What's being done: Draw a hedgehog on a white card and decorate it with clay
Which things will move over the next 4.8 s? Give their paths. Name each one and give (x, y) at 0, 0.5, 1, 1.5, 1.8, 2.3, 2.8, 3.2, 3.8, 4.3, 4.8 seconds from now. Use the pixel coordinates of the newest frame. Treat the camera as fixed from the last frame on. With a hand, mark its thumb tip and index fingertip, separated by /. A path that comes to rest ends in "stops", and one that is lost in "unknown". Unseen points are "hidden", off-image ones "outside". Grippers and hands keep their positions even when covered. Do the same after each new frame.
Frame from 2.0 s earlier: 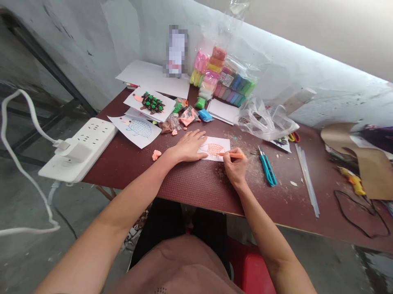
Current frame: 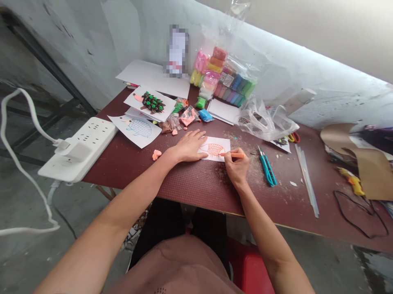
left hand: (206, 155)/(207, 138) (206, 155)/(208, 138) (207, 155)/(208, 138) (205, 148)/(203, 142) (204, 147)/(206, 142) (211, 155)/(212, 146) stops

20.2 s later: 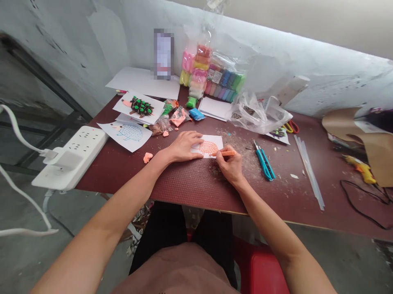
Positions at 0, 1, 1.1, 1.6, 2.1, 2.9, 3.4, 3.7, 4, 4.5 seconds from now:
orange marker pen: (224, 154) (223, 153) (223, 153) (224, 152) (224, 153) (222, 154) (217, 153) stops
right hand: (217, 151)/(214, 158) (217, 152)/(213, 157) (217, 151)/(213, 157) (217, 151)/(214, 157) (218, 151)/(217, 158) (215, 152)/(214, 159) (208, 151)/(207, 156) stops

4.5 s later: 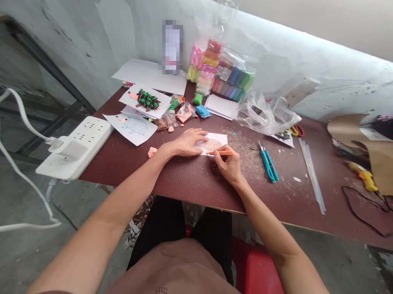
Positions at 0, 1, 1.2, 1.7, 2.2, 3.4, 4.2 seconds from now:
orange marker pen: (222, 153) (222, 152) (224, 152) (238, 149) (238, 141) stops
left hand: (200, 150)/(208, 142) (200, 150)/(209, 143) (200, 150)/(208, 143) (199, 150)/(209, 140) (193, 134)/(197, 130) (195, 134)/(197, 133) (194, 129)/(201, 130)
right hand: (213, 150)/(212, 156) (216, 150)/(213, 156) (218, 149)/(215, 155) (233, 144)/(229, 140) (238, 149)/(232, 143) (235, 150)/(230, 145) (235, 149)/(230, 144)

